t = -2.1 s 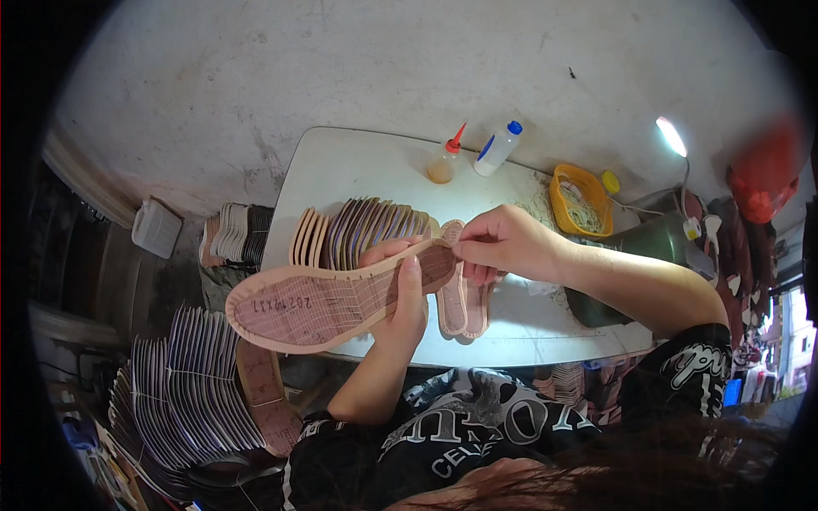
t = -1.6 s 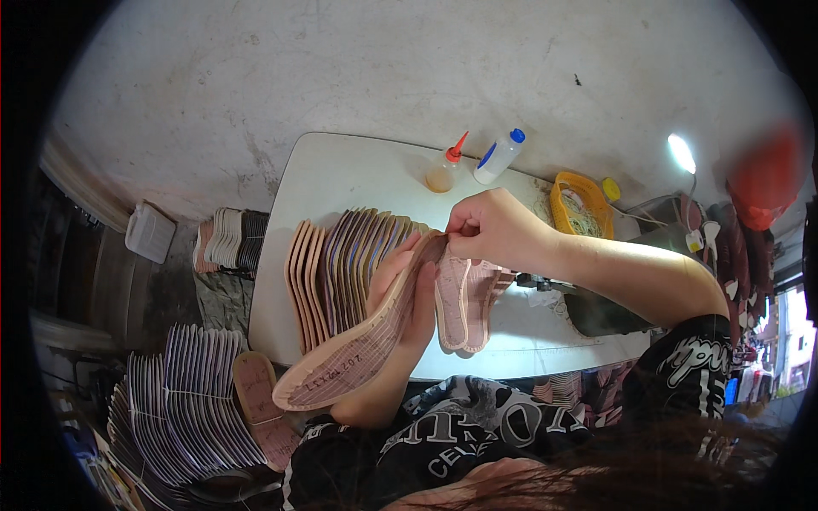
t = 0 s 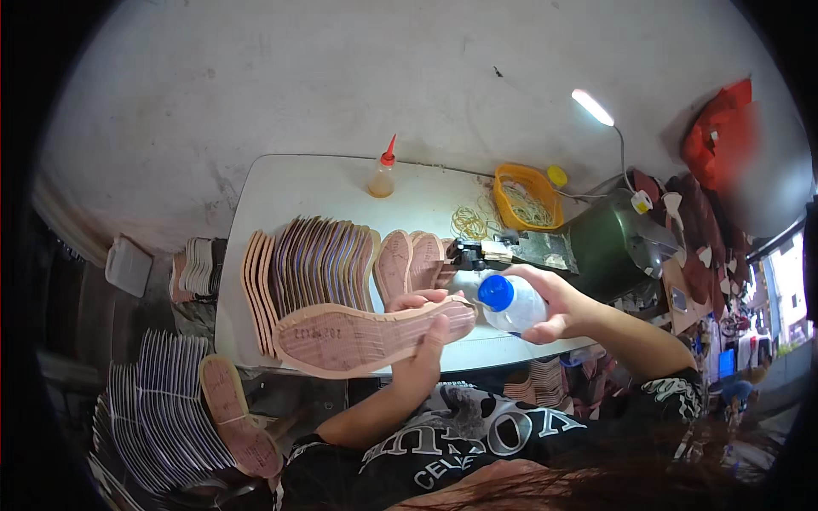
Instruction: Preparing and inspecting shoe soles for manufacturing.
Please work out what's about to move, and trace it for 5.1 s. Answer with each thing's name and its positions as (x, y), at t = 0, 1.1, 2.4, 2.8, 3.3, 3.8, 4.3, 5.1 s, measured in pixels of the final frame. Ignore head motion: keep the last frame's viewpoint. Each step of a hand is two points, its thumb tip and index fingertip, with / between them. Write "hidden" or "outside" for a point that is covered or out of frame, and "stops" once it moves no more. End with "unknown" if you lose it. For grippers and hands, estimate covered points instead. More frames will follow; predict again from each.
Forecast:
pink insole with beige edging: (377, 336) (399, 371) (336, 331) (324, 325) (363, 351) (399, 368) (414, 381) (433, 391)
white glue bottle with blue cap: (514, 303) (526, 295) (449, 151) (438, 159) stops
left hand: (440, 319)/(421, 300) (472, 340)/(449, 310) (387, 309)/(359, 290) (378, 298)/(351, 280) (429, 316)/(398, 299) (464, 333)/(436, 316) (471, 336)/(450, 317) (483, 335)/(459, 324)
right hand: (524, 334)/(498, 279) (540, 313)/(532, 270) (438, 158)/(457, 144) (429, 174)/(450, 163) (484, 316)/(458, 295) (517, 328)/(504, 320) (514, 339)/(497, 321) (512, 341)/(499, 324)

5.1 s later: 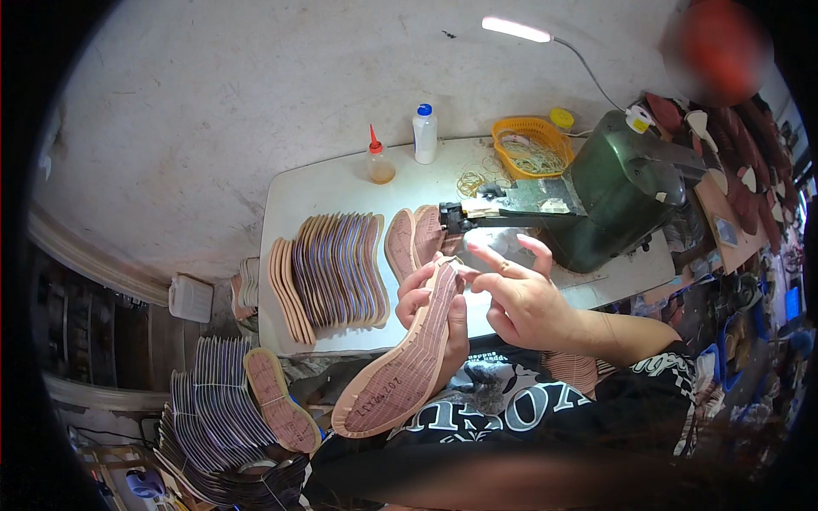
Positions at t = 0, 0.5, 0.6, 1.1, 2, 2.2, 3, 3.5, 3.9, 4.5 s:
pink insole with beige edging: (409, 358) (403, 345) (401, 341) (403, 275) (438, 209) (435, 209) (412, 246) (444, 257) (435, 260) (424, 265)
left hand: (460, 298)/(428, 289) (457, 297)/(430, 284) (456, 295)/(429, 280) (436, 269)/(422, 252) (445, 200)/(433, 201) (448, 203)/(437, 203) (451, 217)/(433, 226) (463, 211)/(450, 226) (438, 251)/(439, 237) (446, 272)/(446, 253)
right hand: (497, 303)/(475, 286) (507, 281)/(508, 248) (509, 276)/(514, 247) (469, 290)/(454, 303) (457, 218)/(432, 229) (468, 213)/(440, 227) (472, 212)/(462, 237) (476, 206)/(467, 232) (449, 272)/(450, 282) (485, 261)/(479, 254)

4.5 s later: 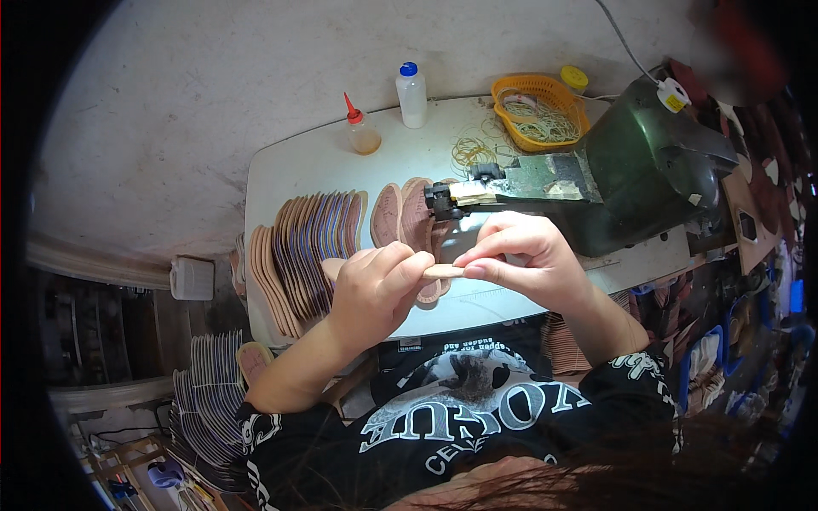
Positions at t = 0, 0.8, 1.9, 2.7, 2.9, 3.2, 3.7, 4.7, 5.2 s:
pink insole with beige edging: (403, 271) (365, 241) hidden hidden hidden hidden (404, 238) stops
pink insole with beige edging: hidden hidden (393, 252) (439, 216) (449, 223) (455, 220) (457, 196) (440, 187) (413, 210)
left hand: (429, 277)/(427, 259) (415, 276)/(415, 272) (374, 256)/(367, 250) (434, 207)/(420, 186) (433, 195)/(422, 186) (437, 179)/(429, 176) (441, 159)/(433, 161) (451, 189)/(440, 180) (453, 192)/(432, 194)
right hand: (472, 275)/(466, 265) (444, 289)/(449, 306) (402, 290)/(386, 242) (463, 222)/(456, 235) (461, 211)/(459, 222) (475, 210)/(472, 222) (471, 239)/(453, 249) (464, 211)/(437, 216) (477, 197)/(447, 207)

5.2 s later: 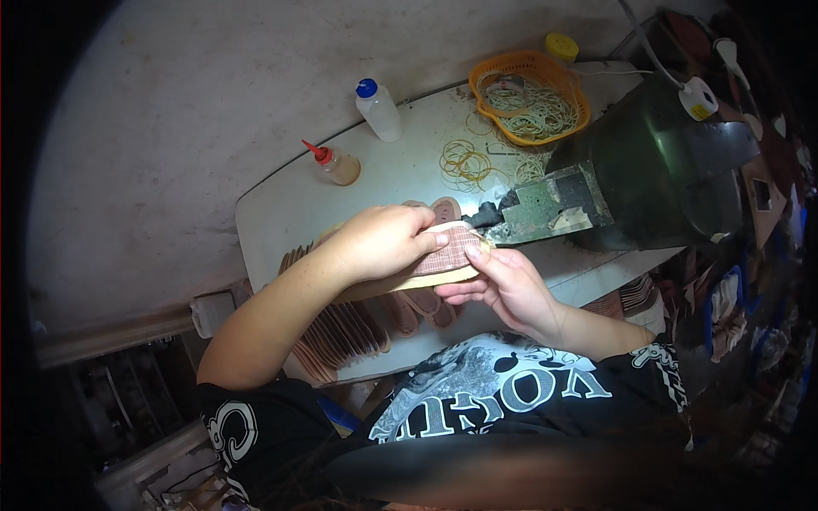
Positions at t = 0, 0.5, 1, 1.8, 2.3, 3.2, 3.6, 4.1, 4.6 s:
pink insole with beige edging: (409, 268) (422, 308) (477, 298) (443, 237) (435, 233) (405, 275) (461, 295) (465, 273) (451, 245)
left hand: (446, 240)/(425, 238) (455, 242)/(445, 264) (455, 229)/(434, 267) (450, 235)/(437, 207) (446, 215)/(441, 183) (431, 241)/(403, 247) (450, 240)/(443, 266) (453, 252)/(435, 269) (437, 204)/(423, 223)
right hand: (474, 246)/(444, 255) (471, 240)/(451, 248) (491, 338)/(473, 320) (458, 279)/(443, 262) (463, 266)/(446, 275) (468, 241)/(449, 248) (457, 296)/(448, 273) (487, 310)/(477, 305) (492, 287)/(479, 299)

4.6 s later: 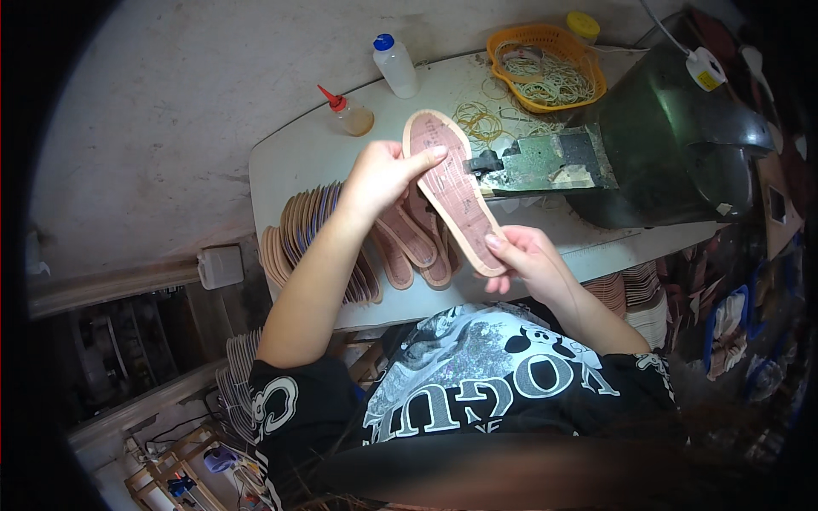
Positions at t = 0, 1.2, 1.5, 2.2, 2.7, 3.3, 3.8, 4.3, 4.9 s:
pink insole with beige edging: (454, 192) (424, 254) (423, 240) (428, 237) (420, 224) (473, 198) (409, 202) (398, 236) (398, 236)
left hand: (444, 149)/(429, 169) (429, 274)/(435, 259) (438, 270)/(440, 255) (441, 264)/(450, 255) (404, 222)/(398, 203) (446, 156)/(431, 155) (347, 202)/(338, 201) (375, 271)/(369, 267) (391, 299)/(383, 302)
right hand: (490, 238)/(476, 252) (457, 274)/(454, 268) (454, 267)/(459, 254) (459, 263)/(472, 261) (485, 284)/(486, 262) (501, 271)/(489, 267) (428, 267)/(425, 266) (426, 290)/(409, 250) (436, 262)/(416, 261)

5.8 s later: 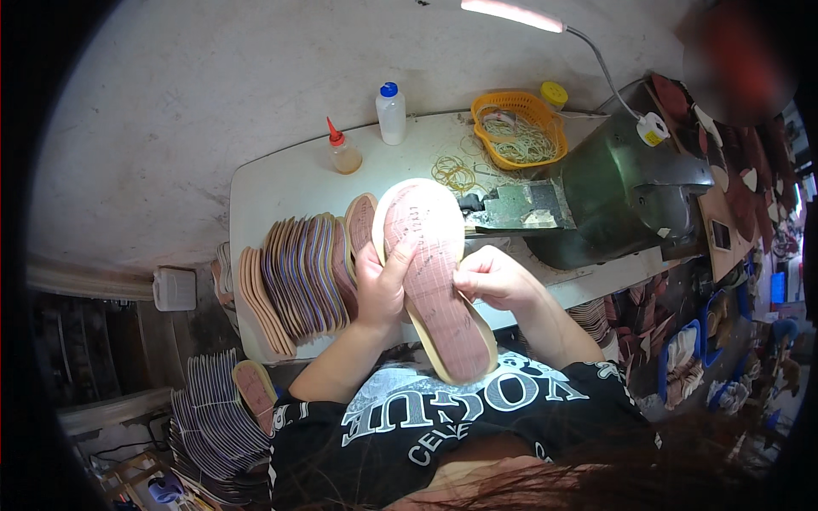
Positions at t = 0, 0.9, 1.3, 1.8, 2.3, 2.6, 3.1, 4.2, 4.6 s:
pink insole with beige edging: (432, 278) (440, 226) (429, 202) (414, 214) (397, 231) (383, 257) (390, 272) (430, 227) (427, 222)
left hand: (412, 241)/(419, 223) (415, 176)/(419, 178) (437, 171)/(430, 131) (421, 215)/(412, 202) (422, 219)/(401, 218) (425, 225)/(406, 231) (425, 223)/(421, 237) (434, 214)/(427, 199) (425, 212)/(400, 183)
right hand: (462, 279)/(440, 280) (458, 280)/(440, 295) (441, 241)/(418, 252) (448, 225)/(418, 239) (448, 222)/(424, 231) (448, 220)/(431, 227) (445, 221)/(434, 230) (442, 246)/(429, 242) (430, 271)/(417, 274)

